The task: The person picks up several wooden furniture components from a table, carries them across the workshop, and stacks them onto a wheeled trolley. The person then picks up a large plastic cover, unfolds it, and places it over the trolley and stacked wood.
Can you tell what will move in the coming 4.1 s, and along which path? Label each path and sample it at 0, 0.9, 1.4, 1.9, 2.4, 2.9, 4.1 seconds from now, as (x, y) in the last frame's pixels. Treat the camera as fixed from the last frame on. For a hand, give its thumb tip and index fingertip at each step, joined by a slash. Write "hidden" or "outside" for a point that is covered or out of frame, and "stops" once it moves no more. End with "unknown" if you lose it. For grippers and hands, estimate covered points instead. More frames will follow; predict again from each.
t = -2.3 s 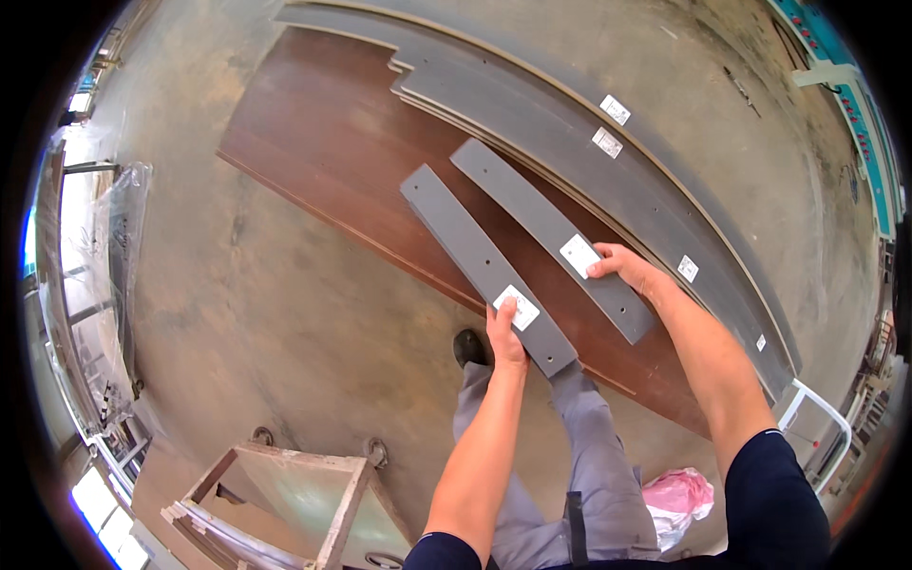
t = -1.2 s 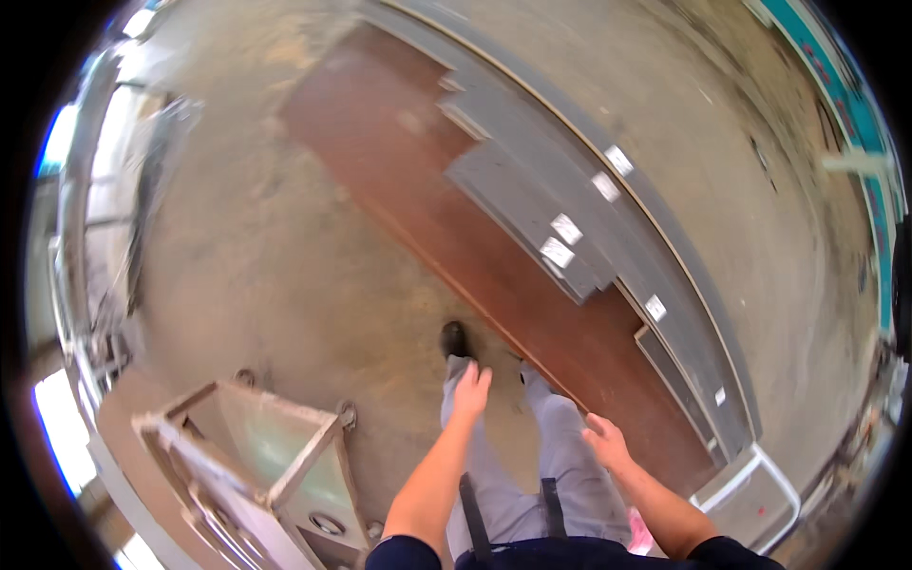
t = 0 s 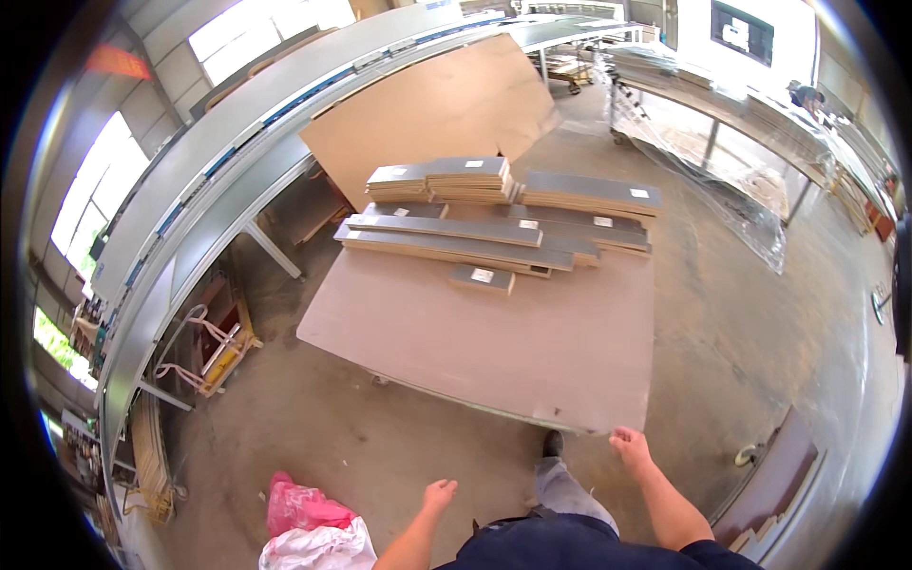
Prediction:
bundle of long grey boards: (459, 242) (459, 242) (433, 284) (433, 321) (433, 321) (433, 321) (449, 409)
stack of small grey boards: (483, 279) (483, 279) (483, 279) (483, 279) (514, 351) (622, 320) (613, 290)
left hand: (454, 482)/(452, 487) (444, 270)/(450, 280) (423, 268)/(429, 279) (441, 322)/(427, 312) (488, 362)/(480, 341) (494, 355)/(489, 353) (423, 397)/(438, 407)
right hand: (611, 439)/(614, 429) (470, 230)/(480, 221) (426, 255)/(444, 254) (441, 265)/(445, 268) (538, 377)/(560, 370) (638, 344)/(649, 336) (444, 394)/(457, 393)

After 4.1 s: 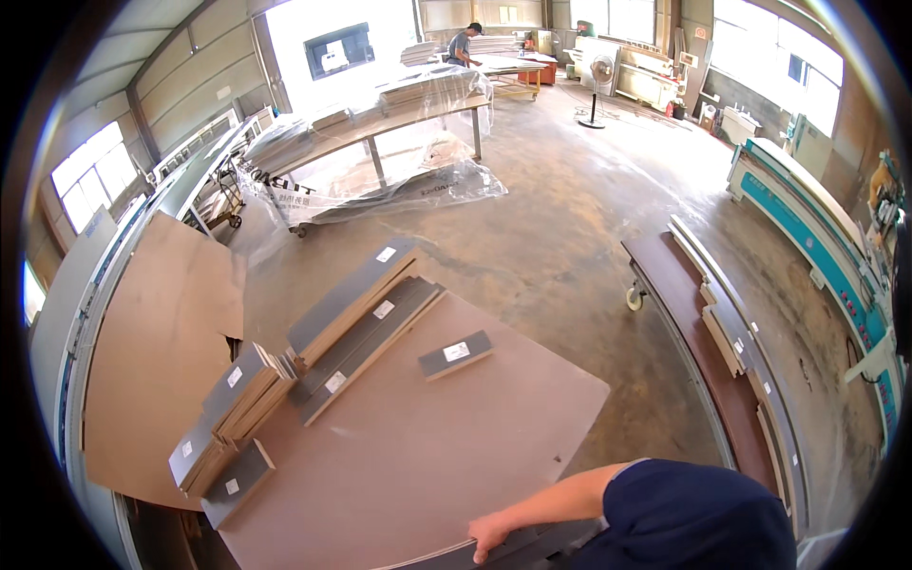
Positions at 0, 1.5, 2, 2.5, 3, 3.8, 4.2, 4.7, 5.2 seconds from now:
bundle of long grey boards: (477, 557) (653, 567) (739, 487) (756, 496) (760, 488) (747, 496) (764, 488) (770, 472) (770, 472)
left hand: outside/(484, 569) outside/(633, 554) (748, 472)/(740, 468) (756, 477)/(753, 480) (758, 483)/(753, 483) (749, 481)/(736, 484) (753, 469)/(745, 474) (744, 505)/(735, 506) outside
right hand: (483, 562)/(482, 548) (725, 564)/(704, 556) (781, 520)/(768, 515) (786, 524)/(772, 526) (786, 516)/(773, 516) (763, 543)/(754, 549) (772, 527)/(759, 531) (765, 537)/(751, 545) (772, 547)/(773, 552)

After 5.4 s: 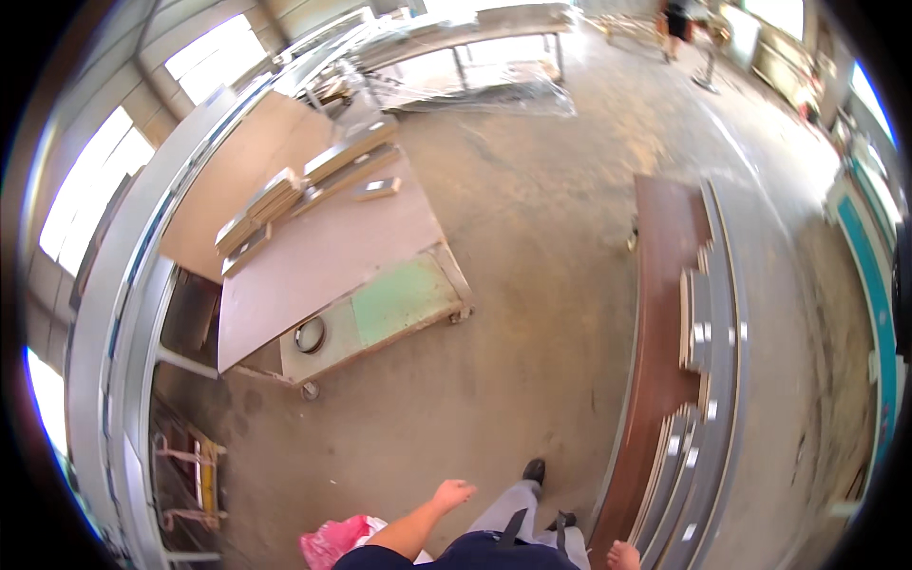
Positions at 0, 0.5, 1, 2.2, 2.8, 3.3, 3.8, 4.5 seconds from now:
stack of narrow grey slats: (342, 180) (342, 180) (342, 180) (342, 180) (380, 173) (410, 165) (499, 171) (606, 323)
stack of grey drilled slats: hidden (356, 167) (356, 167) (357, 165) (389, 175) (436, 166) (594, 199) (632, 453)
left hand: (474, 487)/(469, 494) (444, 437)/(444, 446) (430, 318)/(429, 325) (422, 191)/(408, 193) (447, 180)/(440, 200) (457, 186)/(461, 201) (500, 215)/(499, 223) (566, 337)/(559, 348)
right hand: (617, 543)/(615, 547) (609, 396)/(611, 402) (506, 223)/(512, 222) (409, 161)/(415, 157) (455, 180)/(457, 181) (479, 189)/(486, 198) (609, 257)/(627, 269) (589, 492)/(587, 508)

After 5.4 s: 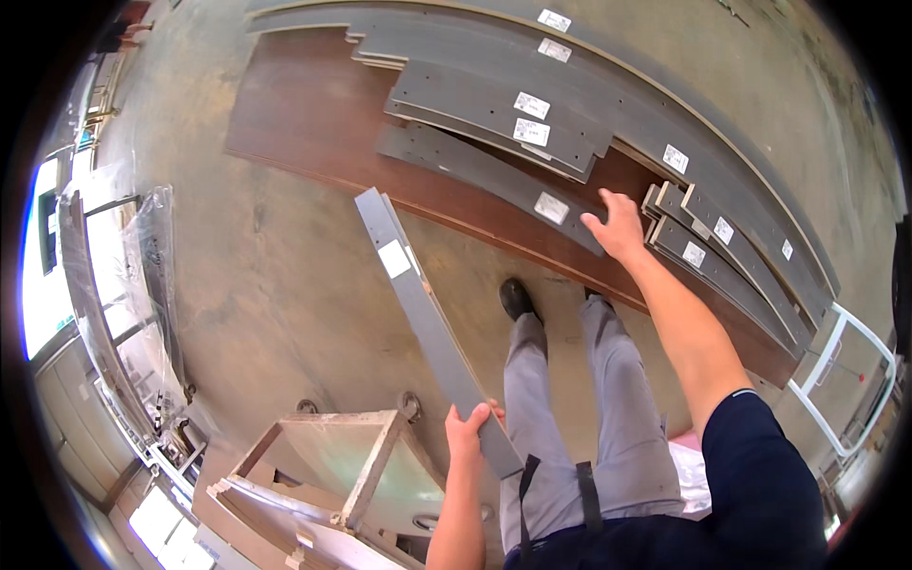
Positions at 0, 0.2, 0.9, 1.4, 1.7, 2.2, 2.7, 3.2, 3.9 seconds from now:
stack of small grey boards: (304, 540) (304, 540) (304, 540) (304, 540) (304, 540) (304, 540) (304, 540) (304, 540) outside
stack of narrow grey slats: (436, 332) (465, 309) (504, 192) (512, 178) (525, 176) stops
left hand: (486, 408)/(486, 406) (523, 376)/(526, 372) (557, 239)/(548, 234) (499, 172)/(476, 184) (542, 298)/(519, 293) (545, 505)/(546, 503) (519, 521)/(522, 513) (614, 502)/(613, 501) outside
right hand: (589, 218)/(605, 193) (582, 322)/(590, 297) (616, 255)/(617, 235) (639, 377)/(643, 344) (647, 382)/(649, 349) (673, 378)/(666, 352) (387, 493)/(360, 472) (321, 529)/(292, 525) outside

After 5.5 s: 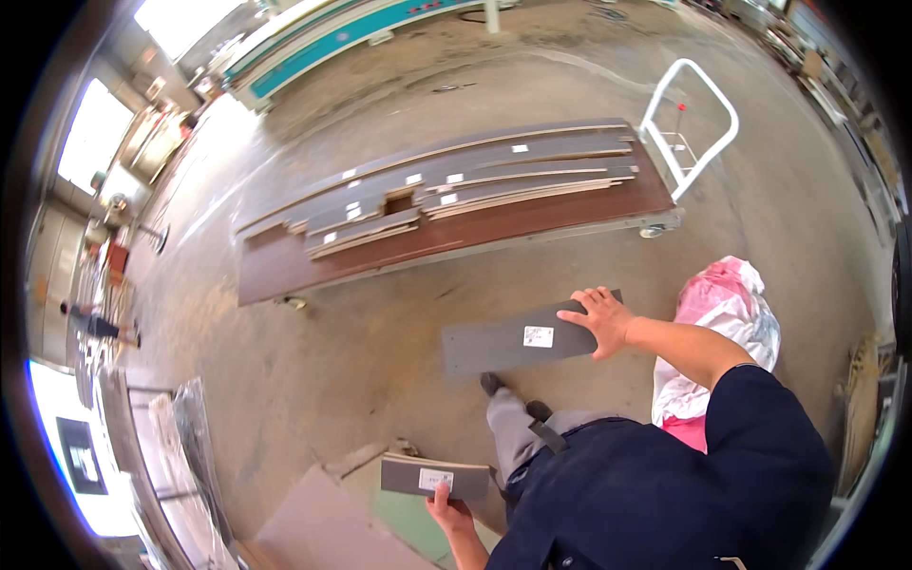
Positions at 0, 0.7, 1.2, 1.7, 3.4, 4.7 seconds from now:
stack of small grey boards: (435, 479) (485, 283) (507, 245) (493, 236) hidden hidden
short wide grey panel stack: (530, 338) (602, 203) (600, 201) (602, 210) hidden hidden
left hand: (443, 489)/(436, 475) (491, 269)/(490, 270) (513, 231)/(514, 230) (495, 225)/(496, 225) (400, 406)/(416, 409) (268, 547)/(284, 542)
right hand: (596, 354)/(563, 316) (647, 233)/(627, 206) (643, 218)/(625, 196) (622, 221)/(620, 233) (336, 278)/(338, 274) (250, 545)/(260, 547)

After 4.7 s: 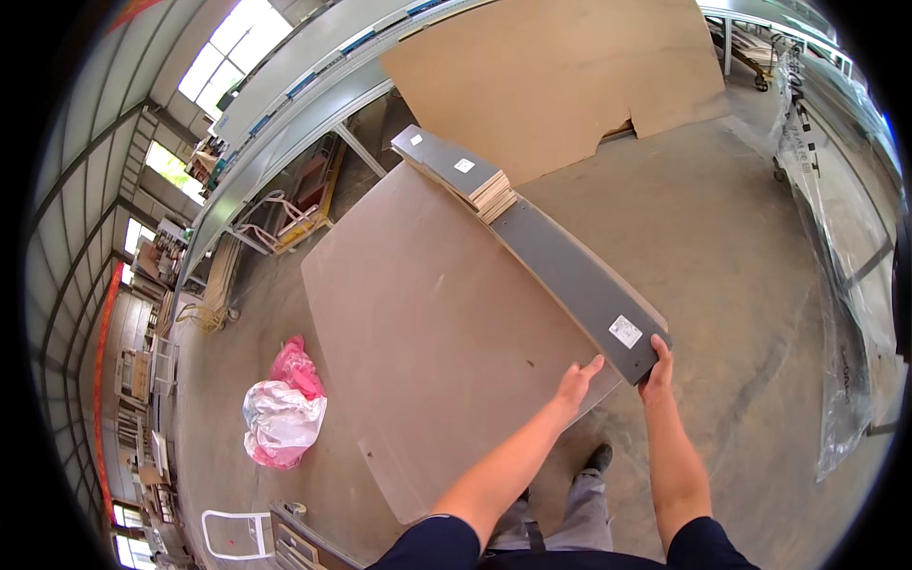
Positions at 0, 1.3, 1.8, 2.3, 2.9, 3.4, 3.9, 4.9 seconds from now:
thick stack of wide grey panels: (577, 282) (524, 556) outside outside (278, 565) (278, 548) (284, 546) (291, 551)
left hand: (600, 360)/(590, 363) (557, 425)/(582, 434) outside outside outside/(322, 566) (313, 548)/(321, 545) (314, 549)/(319, 545) (341, 525)/(361, 517)
right hand: (656, 337)/(649, 330) outside outside (277, 569)/(285, 569) (251, 530)/(259, 526) (264, 525)/(275, 525) (282, 511)/(290, 510) (299, 522)/(298, 521)

